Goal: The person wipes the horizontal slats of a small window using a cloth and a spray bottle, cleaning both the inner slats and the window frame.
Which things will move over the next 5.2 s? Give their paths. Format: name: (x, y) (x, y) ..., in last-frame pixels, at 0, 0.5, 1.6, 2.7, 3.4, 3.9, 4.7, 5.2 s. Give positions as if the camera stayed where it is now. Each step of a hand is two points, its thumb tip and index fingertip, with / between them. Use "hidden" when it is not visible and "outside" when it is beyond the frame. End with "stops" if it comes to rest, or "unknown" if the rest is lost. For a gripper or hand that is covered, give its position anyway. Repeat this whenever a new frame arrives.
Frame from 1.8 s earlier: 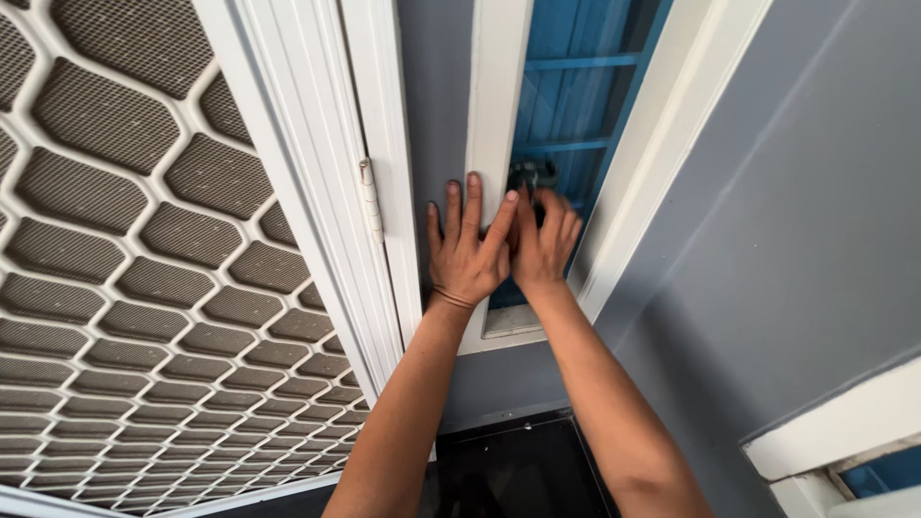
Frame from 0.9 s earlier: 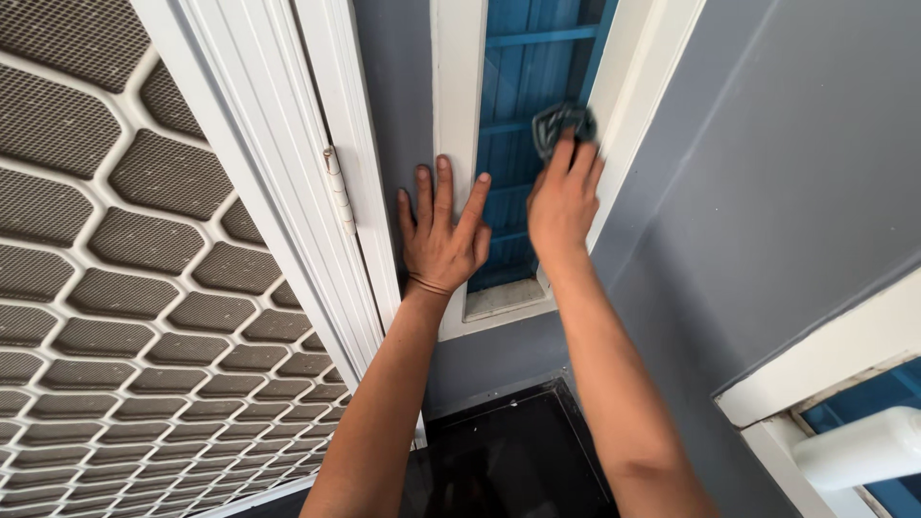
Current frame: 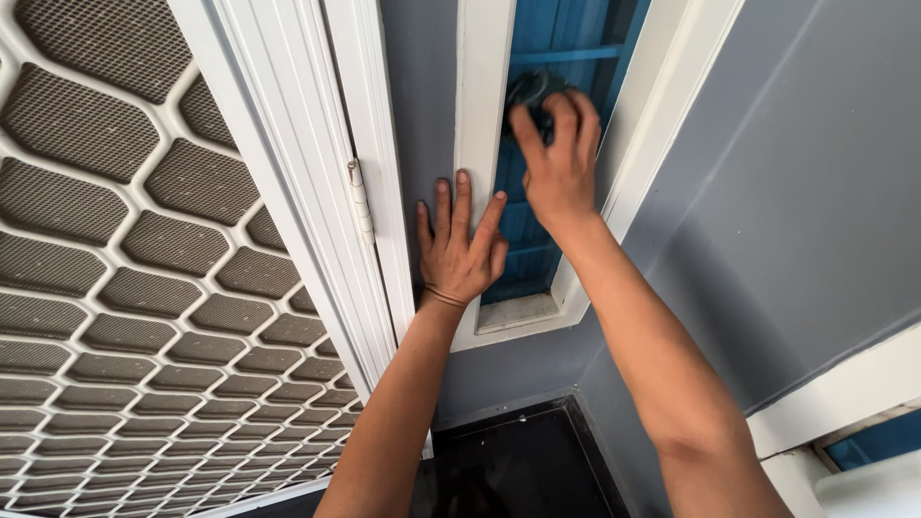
dark green checked cloth: (535, 98) (514, 264) (510, 269) (549, 216) (596, 372) (715, 468) outside outside
white spray bottle: (876, 488) (876, 488) (876, 488) (876, 488) (876, 488) (876, 488) (904, 486) (809, 451)
left hand: (494, 233)/(501, 195) (492, 235)/(501, 196) (488, 231)/(490, 201) (489, 229)/(494, 195) (589, 398)/(572, 363) (692, 502)/(662, 472) outside (897, 511)/outside
right hand: (547, 150)/(520, 105) (533, 267)/(512, 257) (531, 256)/(507, 238) (557, 244)/(545, 226) (599, 392)/(604, 361) (734, 470)/(728, 453) outside outside/(895, 511)

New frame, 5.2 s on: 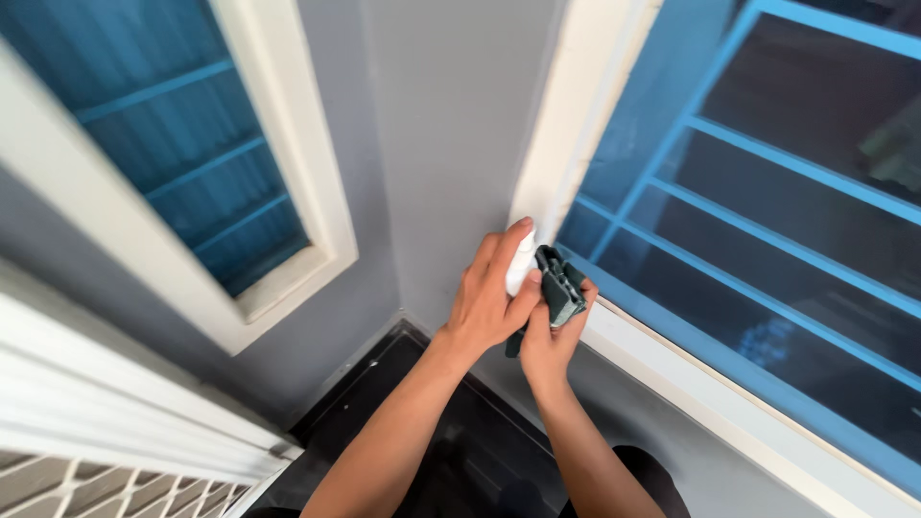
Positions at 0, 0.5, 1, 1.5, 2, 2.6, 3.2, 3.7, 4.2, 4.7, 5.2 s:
dark green checked cloth: (557, 286) (366, 318) (400, 345) (415, 355) (412, 361) (349, 258) (357, 243) (358, 276) (329, 295) (227, 201) (235, 189)
white spray bottle: (520, 260) (288, 265) (264, 234) (226, 273) (268, 210) (276, 303) (300, 265) (274, 283) (168, 278) (172, 289) (184, 285)
left hand: (535, 273)/(526, 221) (296, 263)/(233, 230) (273, 232)/(242, 198) (241, 270)/(201, 238) (271, 210)/(227, 173) (270, 303)/(231, 276) (296, 262)/(260, 232) (270, 278)/(211, 257) (157, 282)/(64, 264) (148, 285)/(53, 268) (165, 278)/(82, 257)
right hand: (540, 295)/(562, 271) (360, 338)/(365, 298) (392, 363)/(393, 332) (409, 373)/(408, 346) (407, 379)/(407, 349) (334, 272)/(347, 238) (344, 252)/(356, 223) (347, 283)/(357, 258) (331, 290)/(332, 273) (224, 218)/(235, 203) (238, 224)/(233, 199)

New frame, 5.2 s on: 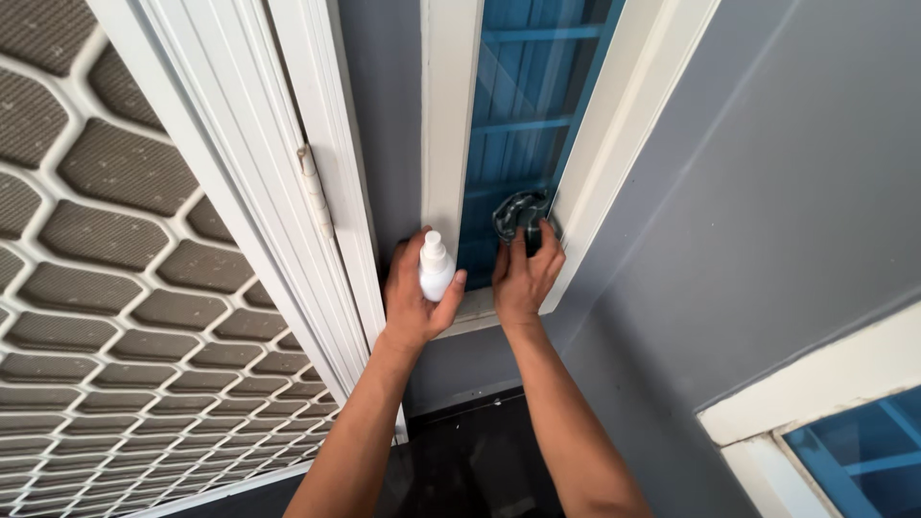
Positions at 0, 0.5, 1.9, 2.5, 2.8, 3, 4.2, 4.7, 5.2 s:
dark green checked cloth: (522, 216) (488, 223) (475, 244) (484, 171) (477, 235) (478, 227) (502, 224) (539, 182) (537, 155)
right hand: (506, 243)/(518, 224) (497, 257)/(493, 235) (467, 276)/(467, 270) (469, 208)/(473, 198) (455, 274)/(468, 256) (459, 262)/(468, 247) (494, 251)/(495, 233) (523, 210)/(527, 202) (512, 201)/(525, 175)

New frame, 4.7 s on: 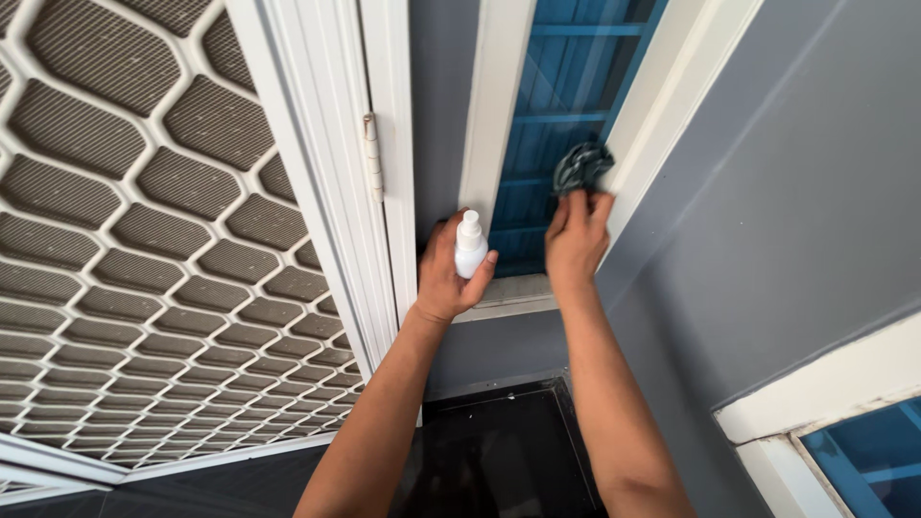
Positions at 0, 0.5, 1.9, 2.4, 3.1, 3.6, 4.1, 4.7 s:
dark green checked cloth: (581, 168) (582, 141) (562, 210) (541, 139) (538, 176) (550, 232) (546, 245) (548, 236)
right hand: (563, 196)/(568, 187) (553, 186)/(569, 160) (545, 239)/(556, 224) (537, 180)/(549, 152) (523, 205)/(539, 181) (543, 231)/(565, 224) (547, 236)/(546, 242) (550, 228)/(548, 234)

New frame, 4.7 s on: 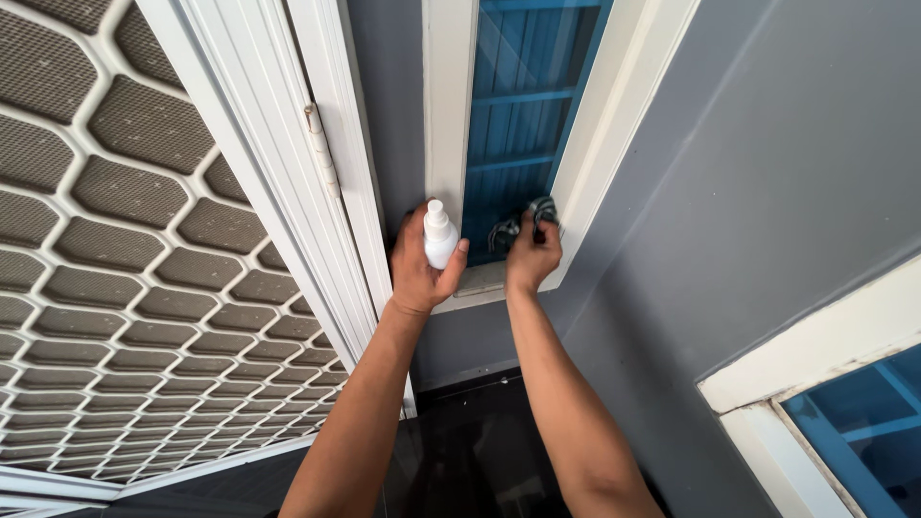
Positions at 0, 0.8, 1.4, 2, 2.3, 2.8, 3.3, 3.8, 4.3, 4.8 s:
dark green checked cloth: (525, 223) (542, 153) (551, 139) (543, 117) (543, 163) (538, 155) (517, 165) (487, 193) (494, 135) (502, 145)
white spray bottle: (439, 237) (439, 237) (440, 239) (440, 238) (440, 238) (437, 240) (448, 208) stops
left hand: (462, 242)/(431, 205) (462, 241)/(430, 204) (463, 244)/(430, 206) (463, 243)/(430, 205) (463, 243)/(430, 205) (460, 244)/(428, 207) (469, 212)/(431, 172) stops
right hand: (527, 215)/(525, 222) (520, 172)/(546, 156) (527, 157)/(552, 135) (525, 160)/(545, 126) (524, 198)/(534, 171) (519, 190)/(527, 160) (503, 202)/(508, 169) (479, 226)/(480, 198) (474, 176)/(487, 144) (477, 163)/(517, 142)

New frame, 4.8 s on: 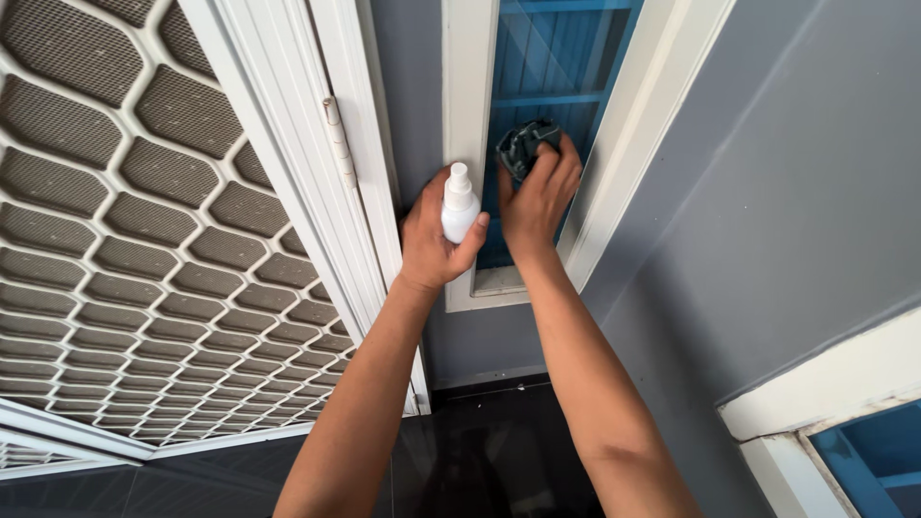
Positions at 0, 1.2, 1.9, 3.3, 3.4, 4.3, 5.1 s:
dark green checked cloth: (525, 145) (500, 180) (500, 171) (572, 146) (576, 130) (595, 98) (540, 189)
right hand: (498, 163)/(540, 143) (507, 201)/(514, 174) (502, 194)/(510, 173) (561, 173)/(574, 155) (565, 155)/(577, 134) (577, 133)/(603, 104) (535, 214)/(551, 191)

